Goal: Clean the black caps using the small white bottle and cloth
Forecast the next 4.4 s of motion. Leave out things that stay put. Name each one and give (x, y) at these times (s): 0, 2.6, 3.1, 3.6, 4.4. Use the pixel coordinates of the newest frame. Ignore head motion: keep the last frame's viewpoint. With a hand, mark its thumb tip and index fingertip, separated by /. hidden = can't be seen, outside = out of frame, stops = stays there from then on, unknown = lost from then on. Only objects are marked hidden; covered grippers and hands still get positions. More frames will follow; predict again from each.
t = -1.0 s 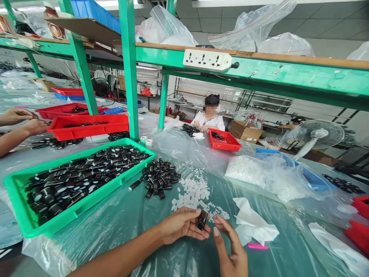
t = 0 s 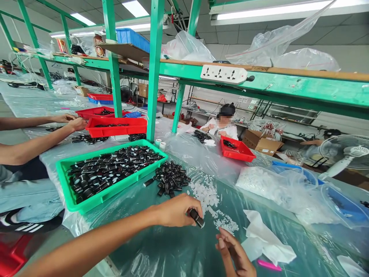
glossy black cap: hidden (159, 189) (186, 193) (194, 204) (215, 231)
left hand: (198, 225)/(205, 220) (162, 193)/(163, 189) (189, 198)/(185, 193) (196, 200)/(193, 197) (213, 222)/(210, 225)

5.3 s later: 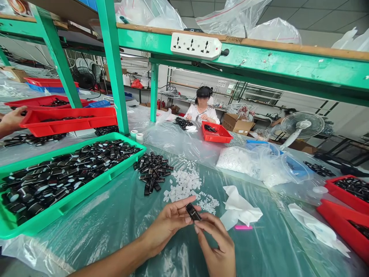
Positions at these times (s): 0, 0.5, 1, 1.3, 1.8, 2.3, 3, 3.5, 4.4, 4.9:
glossy black cap: (194, 213) (193, 218) (192, 218) (191, 218) (189, 219) (189, 223) (191, 226) (191, 229) (192, 227) (189, 228)
left hand: (193, 217)/(196, 196) (194, 219)/(198, 197) (196, 223)/(200, 198) (195, 221)/(198, 204) (193, 224)/(194, 215) (193, 228)/(197, 221) (188, 229)/(196, 226) (190, 234)/(197, 229) (190, 227)/(195, 222) (190, 233)/(197, 226)
right hand: (201, 228)/(194, 225) (199, 231)/(199, 231) (197, 230)/(198, 232) (198, 231)/(197, 226) (198, 225)/(195, 214) (197, 226)/(194, 212) (195, 230)/(190, 221) (196, 231)/(193, 227) (200, 230)/(196, 228) (199, 229)/(197, 226)

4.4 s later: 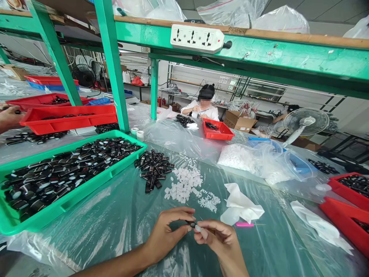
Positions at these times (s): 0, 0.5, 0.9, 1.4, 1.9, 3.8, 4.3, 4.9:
glossy black cap: hidden hidden hidden hidden hidden (153, 184) (175, 185) (180, 193)
left hand: (191, 225)/(196, 219) (191, 230)/(198, 224) (191, 229)/(199, 221) (195, 222)/(201, 217) (191, 209)/(201, 217) (155, 186)/(159, 182) (173, 179)/(182, 185) (183, 194)/(184, 193)
right hand: (201, 228)/(197, 226) (200, 226)/(198, 224) (199, 227)/(196, 216) (199, 225)/(196, 210) (202, 220)/(201, 209) unknown

